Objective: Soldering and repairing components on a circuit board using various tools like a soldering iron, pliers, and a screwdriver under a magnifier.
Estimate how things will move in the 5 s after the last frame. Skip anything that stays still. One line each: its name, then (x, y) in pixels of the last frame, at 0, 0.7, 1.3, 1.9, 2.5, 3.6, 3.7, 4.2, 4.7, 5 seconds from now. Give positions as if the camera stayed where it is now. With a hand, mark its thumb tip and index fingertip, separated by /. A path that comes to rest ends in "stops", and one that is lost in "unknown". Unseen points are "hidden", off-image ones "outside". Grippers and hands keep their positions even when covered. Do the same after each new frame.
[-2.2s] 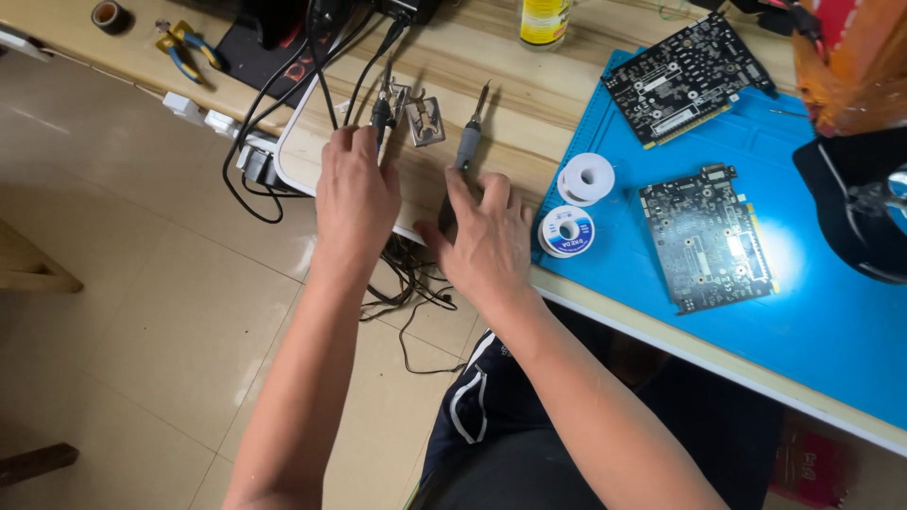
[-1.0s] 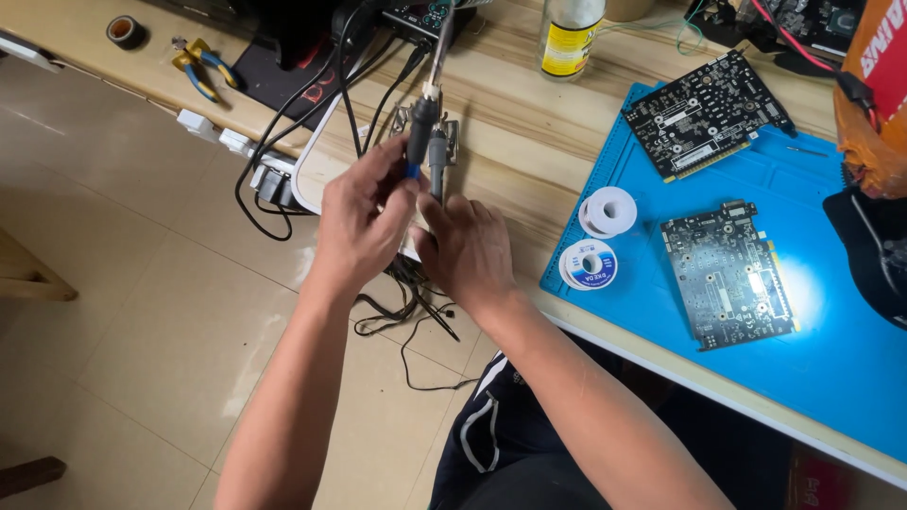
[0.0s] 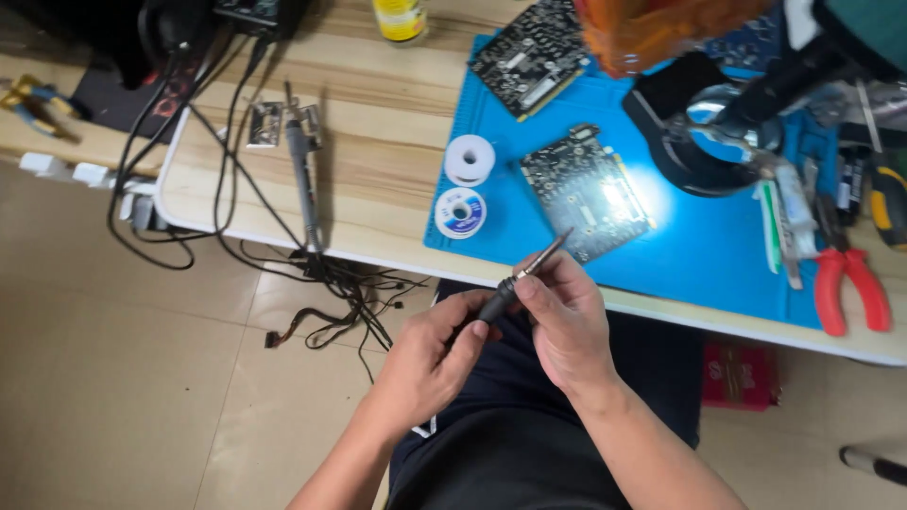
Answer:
blue-handled soldering iron: (495, 307) (612, 289) (623, 273) (630, 249) (616, 246) (608, 239) stops
metal soldering iron sleeve with nut: (540, 258) (651, 272) (652, 254) (661, 233) (648, 232) (649, 219) stops
worn soldering tip: (567, 234) (682, 257) (689, 240) (707, 214) (683, 212) hidden hidden hidden hidden hidden
left hand: (484, 324)/(502, 303) (625, 301)/(630, 278) (640, 287)/(638, 252) (658, 256)/(662, 225) (643, 247)/(649, 219) (632, 238)/(639, 212) stops
right hand: (522, 279)/(523, 275) (634, 283)/(621, 270) (652, 265)/(656, 231) (648, 241)/(664, 214) (642, 233)/(653, 204) (641, 227)/(652, 190) (640, 226)/(653, 190) (636, 226)/(646, 192) (636, 225)/(645, 196) (633, 225)/(652, 185)

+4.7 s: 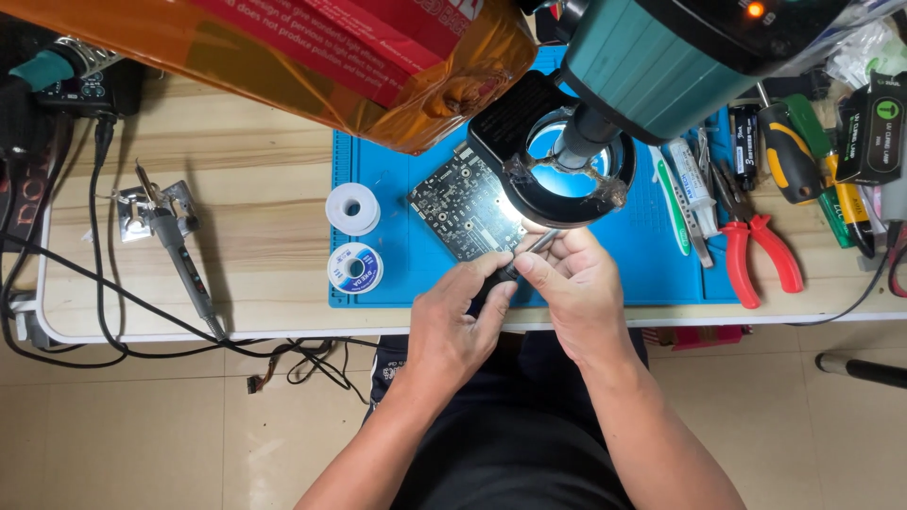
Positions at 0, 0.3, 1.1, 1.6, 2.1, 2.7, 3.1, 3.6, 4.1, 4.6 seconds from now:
blue-handled soldering iron: (492, 282) (488, 282) (481, 283) (474, 287) (469, 290) (457, 294) (447, 283) (443, 278) (440, 281) (436, 285)
metal soldering iron sleeve with nut: (534, 246) (531, 245) (546, 235) (568, 234) (591, 234) (640, 181) (675, 143) hidden hidden hidden
left hand: (511, 282)/(512, 254) (509, 280)/(508, 253) (504, 284)/(505, 257) (500, 285)/(500, 255) (495, 289)/(493, 258) (480, 297)/(475, 264) (454, 294)/(448, 259) (443, 291)/(439, 250) (440, 297)/(432, 254) (444, 309)/(430, 259)
right hand: (521, 253)/(527, 216) (515, 257)/(529, 207) (533, 235)/(542, 203) (559, 199)/(580, 156) (589, 218)/(586, 209) (579, 197)/(575, 197) (652, 139)/(639, 136) (640, 87)/(644, 99) (619, 136)/(622, 135) (629, 173)/(631, 163)

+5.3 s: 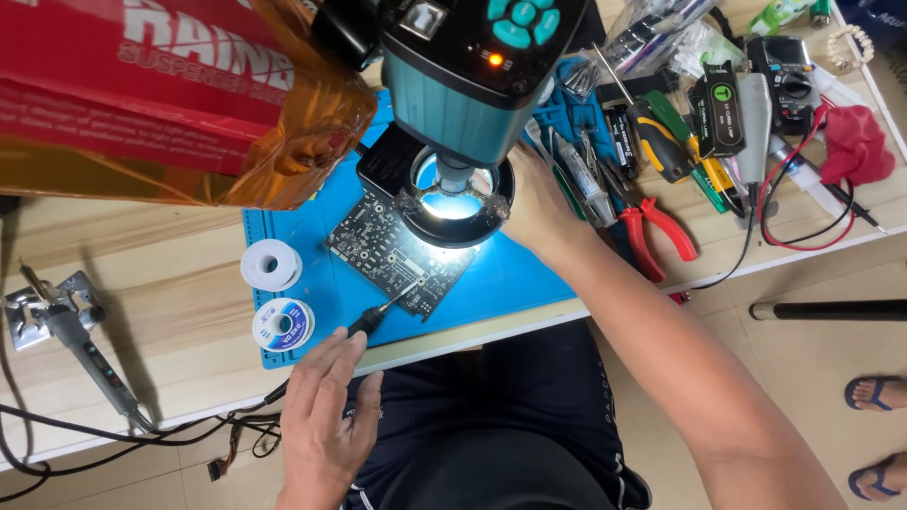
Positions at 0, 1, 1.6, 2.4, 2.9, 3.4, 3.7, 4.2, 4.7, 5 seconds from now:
small clear bag of soldering tips: (578, 78) (578, 78) (578, 78) (585, 78) (617, 82) (539, 324) (528, 332) (536, 346) (537, 339) (530, 340)
left hand: (377, 371)/(361, 342) (456, 396)/(459, 376) (442, 375)/(439, 375) (441, 376)/(436, 375) (460, 396)/(466, 384) (532, 315)/(536, 298) (519, 325)/(522, 307) (528, 334)/(533, 323) (546, 341)/(530, 322) (542, 342)/(523, 325)
right hand: (474, 178)/(469, 151) (560, 205)/(553, 196) (590, 85)/(606, 73) (594, 75)/(585, 59) (645, 88)/(633, 78) (568, 300)/(556, 288) (569, 329)/(561, 325) (580, 334)/(571, 335) (582, 327)/(572, 333) (568, 337)/(565, 327)

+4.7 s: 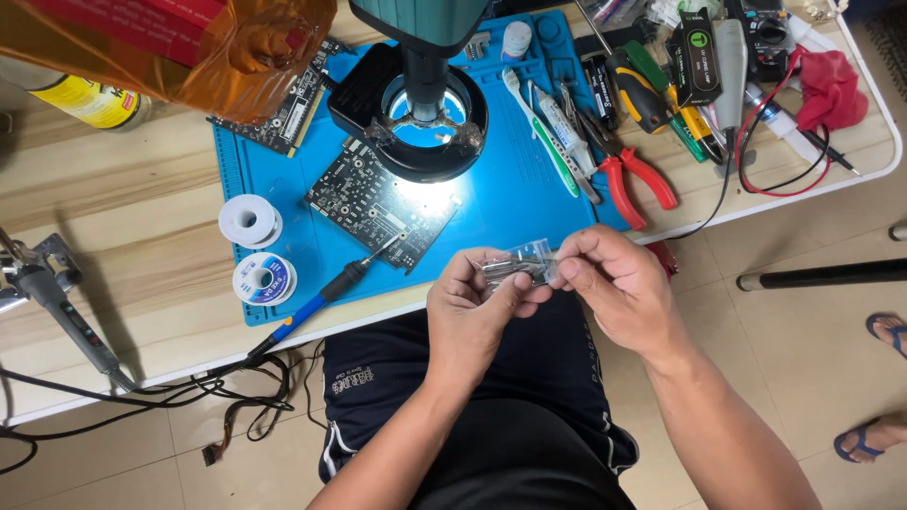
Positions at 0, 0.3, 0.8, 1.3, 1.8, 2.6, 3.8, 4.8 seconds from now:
blue-handled soldering iron: (336, 288) (336, 288) (336, 288) (336, 288) (336, 288) (336, 288) (340, 276) (417, 287)
small clear bag of soldering tips: (517, 265) (511, 267) (518, 261) (523, 262) (521, 271) (525, 264) (563, 37) hidden
pointed silver soldering tip: hidden hidden hidden hidden hidden (608, 244) hidden (469, 215)
left hand: (528, 274)/(513, 260) (525, 276)/(506, 264) (519, 270)/(512, 257) (520, 269)/(519, 260) (522, 267)/(524, 264) (512, 260)/(520, 252) (350, 288)/(345, 264) (422, 282)/(412, 252)
right hand: (564, 259)/(554, 267) (550, 271)/(547, 261) (568, 252)/(561, 259) (567, 244)/(561, 248) (564, 255)/(560, 262) (624, 227)/(615, 219) (581, 6)/(594, 12) (476, 211)/(474, 185)

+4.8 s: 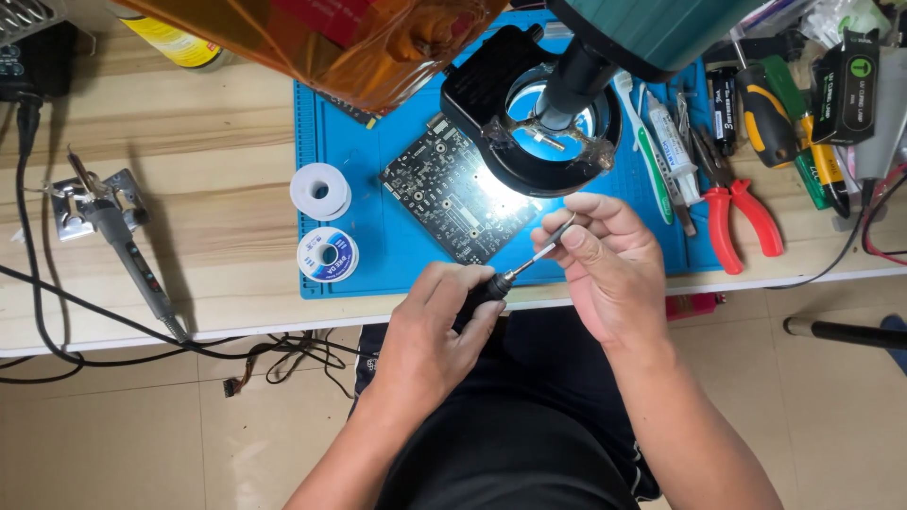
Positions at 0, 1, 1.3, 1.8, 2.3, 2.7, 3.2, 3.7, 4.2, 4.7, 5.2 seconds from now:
blue-handled soldering iron: (482, 295) (481, 289) (477, 286) (463, 283) stops
metal soldering iron sleeve with nut: hidden hidden hidden hidden (577, 214) (560, 210) (533, 225) (512, 246) stops
pointed silver soldering tip: (558, 234) (549, 235) (532, 241) (512, 242) (516, 240) (518, 238) (509, 245) (531, 228) (531, 228) (533, 223) (538, 225)
left hand: (498, 299)/(496, 267) (495, 293)/(490, 261) (491, 289)/(497, 256) (476, 288)/(483, 256) (475, 287)/(482, 255) (475, 287)/(482, 255) (476, 286)/(483, 254) (477, 284)/(483, 249) (479, 282)/(482, 251) (481, 282)/(483, 250) (487, 280)/(485, 251)
right hand: (568, 232)/(571, 201) (558, 231)/(568, 206) (543, 234)/(548, 207) (557, 138)/(580, 115) (585, 201)/(575, 192) (578, 201)/(577, 179) (544, 223)/(546, 200) (508, 249)/(513, 224) (499, 260)/(493, 242) (497, 255)/(490, 232) (489, 262)/(493, 245)

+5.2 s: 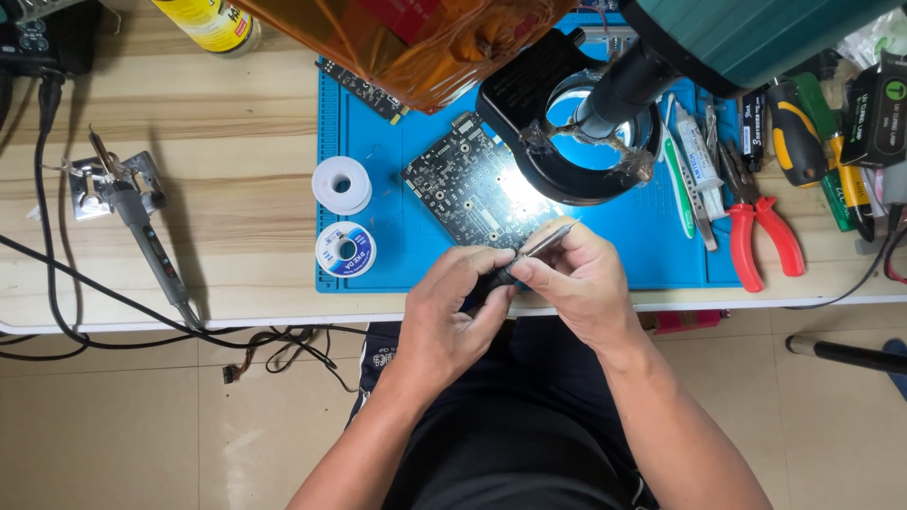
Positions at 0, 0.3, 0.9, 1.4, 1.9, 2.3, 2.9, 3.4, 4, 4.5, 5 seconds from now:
blue-handled soldering iron: (490, 282) (493, 282) (486, 294) (491, 295) (492, 298) (491, 297) (496, 298) (494, 298) (496, 294) (494, 297) (586, 298)
metal soldering iron sleeve with nut: (539, 249) (541, 248) (532, 259) (541, 260) (542, 263) (542, 262) (546, 262) (540, 267) (539, 267) (541, 263) (657, 262)
pointed silver soldering tip: (565, 229) (564, 230) (556, 241) (566, 245) (568, 248) (570, 246) (574, 249) (564, 251) (565, 248) (569, 249) (697, 246)
left hand: (510, 282)/(511, 253) (513, 284)/(513, 256) (507, 298)/(504, 272) (513, 302)/(511, 275) (511, 305)/(509, 277) (508, 308)/(504, 279) (508, 310)/(507, 282) (512, 311)/(508, 281) (517, 299)/(507, 274) (513, 304)/(504, 283) (303, 362)/(286, 347)
right hand: (512, 264)/(516, 247) (513, 261)/(520, 249) (517, 271)/(519, 257) (515, 269)/(521, 261) (521, 275)/(525, 266) (523, 275)/(526, 258) (524, 276)/(523, 256) (525, 281)/(517, 262) (523, 278)/(511, 263) (525, 278)/(513, 265) (644, 278)/(629, 262)

